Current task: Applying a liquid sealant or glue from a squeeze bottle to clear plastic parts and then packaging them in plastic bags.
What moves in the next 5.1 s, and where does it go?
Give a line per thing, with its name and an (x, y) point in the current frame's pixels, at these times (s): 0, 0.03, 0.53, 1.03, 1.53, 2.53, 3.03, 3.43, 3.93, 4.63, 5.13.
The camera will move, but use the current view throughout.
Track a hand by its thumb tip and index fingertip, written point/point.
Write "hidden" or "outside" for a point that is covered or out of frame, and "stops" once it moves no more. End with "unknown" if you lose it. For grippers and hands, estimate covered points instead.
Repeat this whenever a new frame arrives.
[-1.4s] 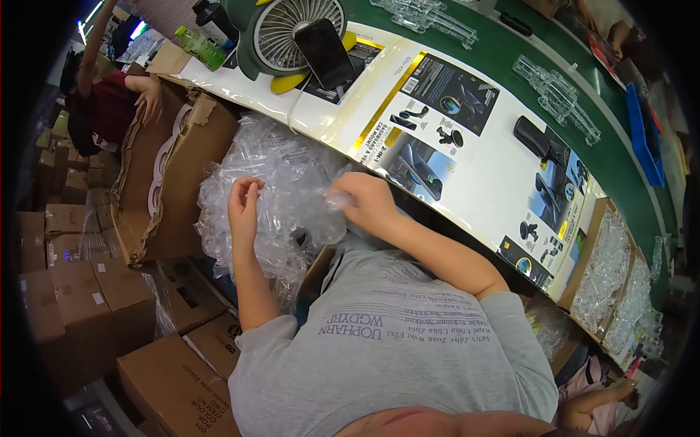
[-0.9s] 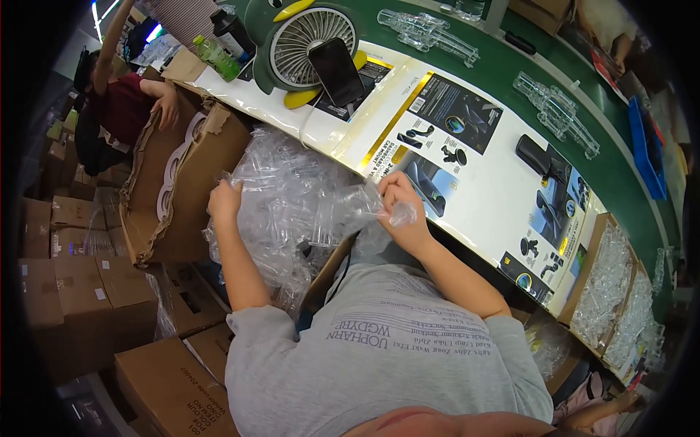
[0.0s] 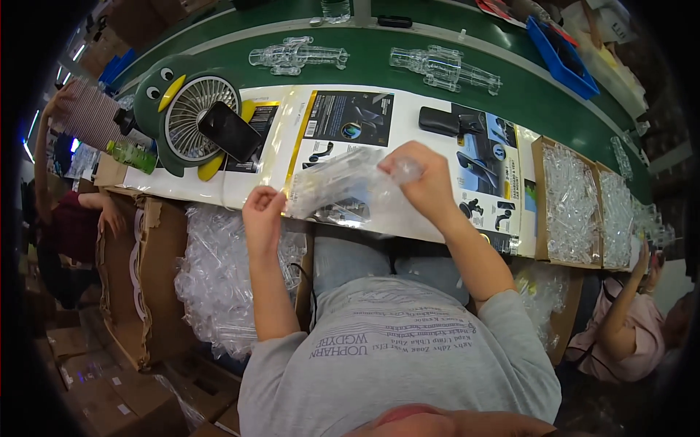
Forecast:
clear molded plastic part: (334, 178) (338, 175) (351, 143) (373, 132) stops
clear molded plastic part: hidden hidden hidden hidden hidden hidden hidden hidden (267, 185) (418, 138) (424, 133)
bunch of clear plastic bags: (374, 178) (375, 175) (411, 143) (434, 144) (474, 146) (377, 192) (376, 177) (384, 186) (398, 187) (442, 163) (488, 129)
clear plastic bag: hidden hidden hidden hidden hidden (294, 127) (346, 183) (345, 198) hidden hidden hidden
clear plastic bag: hidden hidden hidden hidden hidden hidden hidden (209, 227) (267, 192) (411, 178) (439, 142)
left hand: (281, 197)/(273, 186) (279, 190)/(270, 180) (266, 229)/(269, 222) (286, 238)/(281, 228) (236, 230)/(226, 238) (274, 138)/(272, 141) (251, 184)/(249, 182) (192, 228)/(187, 231) (244, 180)/(243, 178) (295, 160)/(290, 147) (221, 225)/(216, 217)
right hand: (393, 168)/(389, 166) (398, 161)/(393, 158) (435, 105)/(436, 111) (463, 117)/(463, 121) (507, 142)/(515, 156) (363, 182)/(354, 164) (373, 181)/(378, 179) (381, 178)/(379, 166) (381, 181)/(369, 160) (437, 150)/(437, 148) (490, 119)/(490, 116)

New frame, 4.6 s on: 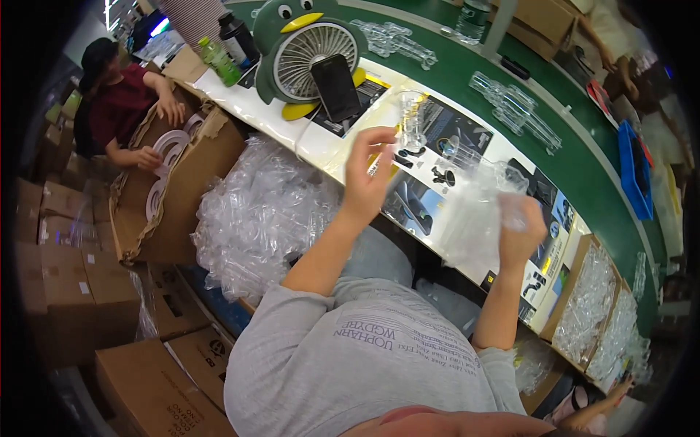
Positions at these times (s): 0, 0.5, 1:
clear molded plastic part: (501, 182) (507, 180) (526, 199)
bunch of clear plastic bags: (511, 213) (560, 203) (596, 242)
clear plastic bag: (479, 213) (516, 194) (561, 199)
left hand: (391, 147)/(392, 133) (271, 171)/(269, 161) (253, 151)/(250, 149)
right hand: (512, 200)/(513, 199) (566, 196)/(567, 193) (601, 221)/(601, 215)

